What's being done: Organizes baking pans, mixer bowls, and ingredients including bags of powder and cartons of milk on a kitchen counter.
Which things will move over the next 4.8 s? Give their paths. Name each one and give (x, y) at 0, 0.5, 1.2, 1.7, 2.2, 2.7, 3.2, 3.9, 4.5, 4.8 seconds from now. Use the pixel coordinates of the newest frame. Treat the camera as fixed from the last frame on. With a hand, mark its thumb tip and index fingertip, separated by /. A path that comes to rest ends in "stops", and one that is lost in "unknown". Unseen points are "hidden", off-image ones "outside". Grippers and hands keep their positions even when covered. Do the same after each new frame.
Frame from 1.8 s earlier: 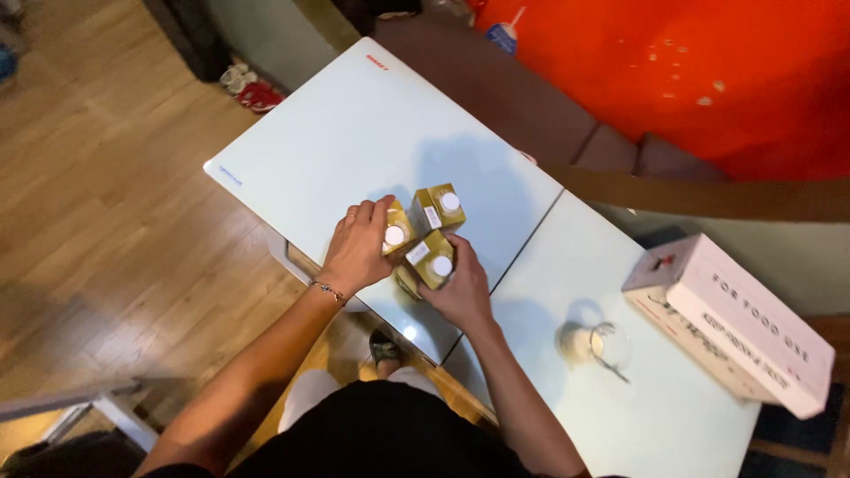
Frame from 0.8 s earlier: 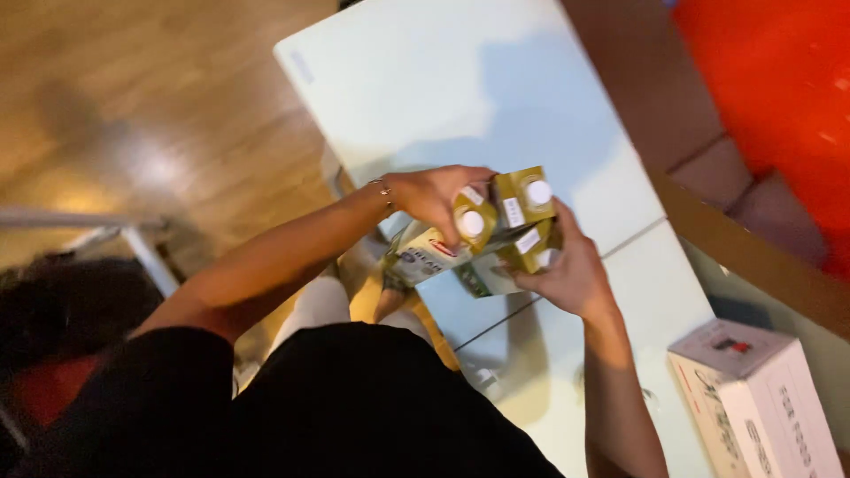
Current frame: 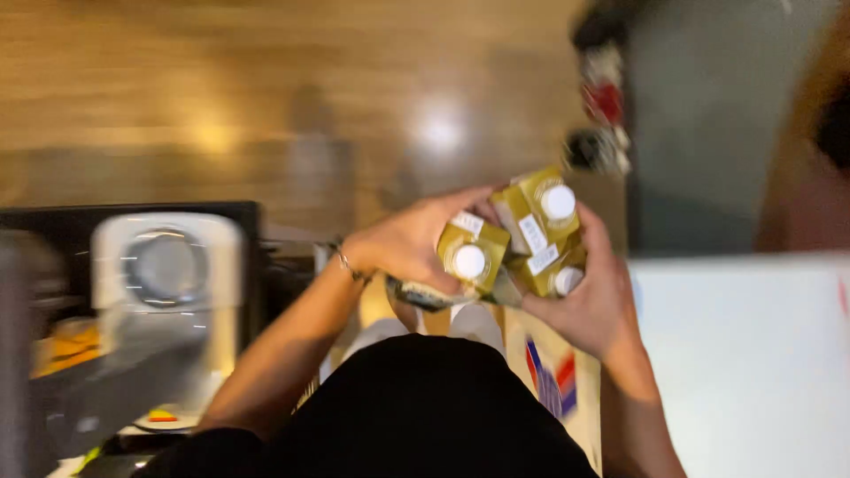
gold cream carton: (465, 260) outside outside outside outside outside outside stops
gold cream carton: (538, 212) outside outside outside outside stops
gold cream carton: (551, 270) outside outside outside outside outside outside stops
small white screw cap: (469, 262) outside outside outside outside outside outside outside hidden hidden
left hand: (461, 294)/(509, 198) outside outside outside outside outside outside outside outside outside
right hand: (518, 292)/(571, 200) outside outside outside outside outside outside outside outside outside

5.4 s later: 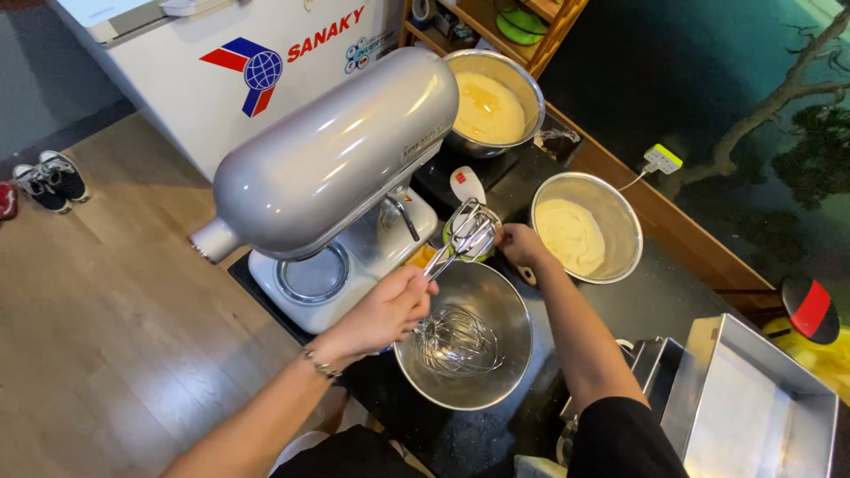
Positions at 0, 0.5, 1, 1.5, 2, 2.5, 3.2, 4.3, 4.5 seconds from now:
white spatula with wooden handle: (497, 226) (500, 207) stops
pair of metal beaters: (458, 239) (486, 183) (461, 181) (451, 170) stops
wire whisk attachment: (456, 341) (456, 341) (456, 341) (456, 341) (456, 341) (450, 326) (556, 298) (572, 318) (572, 318)
steel mixer bowl with handle: (462, 333) (462, 333) (462, 333) (462, 333) (448, 316) (462, 319) (399, 336) (393, 343) (389, 352)
left hand: (424, 282)/(433, 298) (490, 235)/(481, 228) (385, 326)/(385, 322) (344, 324)/(337, 314) (387, 343)/(372, 324) (400, 337)/(384, 339) (337, 335)/(324, 350) (331, 337)/(311, 355) (326, 345)/(303, 361)
right hand: (499, 246)/(497, 242) (489, 209)/(478, 222) (461, 192)/(455, 202) (450, 198)/(462, 183) (454, 248)/(462, 236) (441, 353)/(470, 310) (534, 295)/(575, 296) (506, 270)/(525, 260) (471, 244)/(476, 257)

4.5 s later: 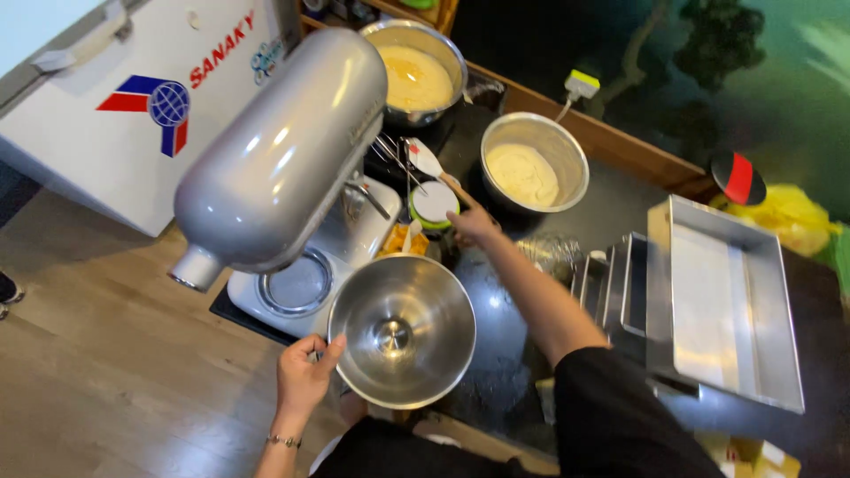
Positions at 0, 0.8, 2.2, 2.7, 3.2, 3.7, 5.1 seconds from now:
gold cream carton: (547, 398) (547, 398) (547, 398) (547, 398) (547, 398) (547, 398) (699, 405)
steel mixer bowl with handle: (401, 331) (397, 332) (521, 320) (552, 329) (644, 308) stops
green and white kitchen scale: (434, 204) (440, 230) hidden (503, 384) (513, 360) (507, 358) (594, 375)
left hand: (341, 341)/(324, 363) (336, 337)/(319, 358) (444, 298)/(424, 316) (477, 295)/(457, 310) (455, 271)/(447, 267) (449, 422)/(437, 420) (557, 442)/(543, 429)
right hand: (445, 213)/(452, 225) (453, 220)/(450, 216) (499, 361)/(504, 345) (526, 364)/(521, 358) (517, 352)/(543, 339) (509, 349)/(536, 341) (610, 383)/(648, 370)

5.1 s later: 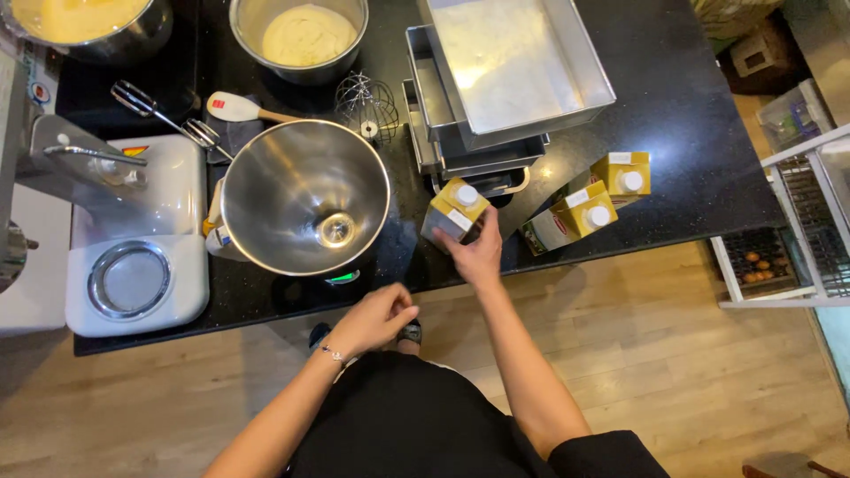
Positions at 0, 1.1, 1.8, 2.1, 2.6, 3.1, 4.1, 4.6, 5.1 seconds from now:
gold cream carton: (571, 219) (594, 170) (614, 205) (560, 263) (543, 253) (536, 258) (572, 240) (578, 258) (559, 281)
gold cream carton: (456, 212) (509, 195) stops
steel mixer bowl with handle: (305, 198) (305, 198) (305, 198) (305, 198) (305, 198) (305, 198) (375, 183) (392, 195) (417, 203)
small white screw cap: (598, 216) (587, 159) (603, 187) (533, 244) (439, 266) (441, 244) (470, 211) stops
left hand: (415, 314)/(403, 310) (590, 214)/(610, 173) (577, 202)/(588, 184) (535, 253)/(522, 240) (426, 252)/(444, 277) (436, 247)/(440, 271) (286, 119)/(328, 141) (339, 169)/(349, 166) (370, 168)/(387, 177)
right hand: (438, 235)/(470, 202) (550, 200)/(594, 200) (564, 246)/(605, 190) (538, 305)/(566, 242) (514, 289)/(556, 231) (507, 293)/(549, 235) (521, 280)/(563, 240) (533, 301)/(579, 269) (520, 321)/(573, 284)

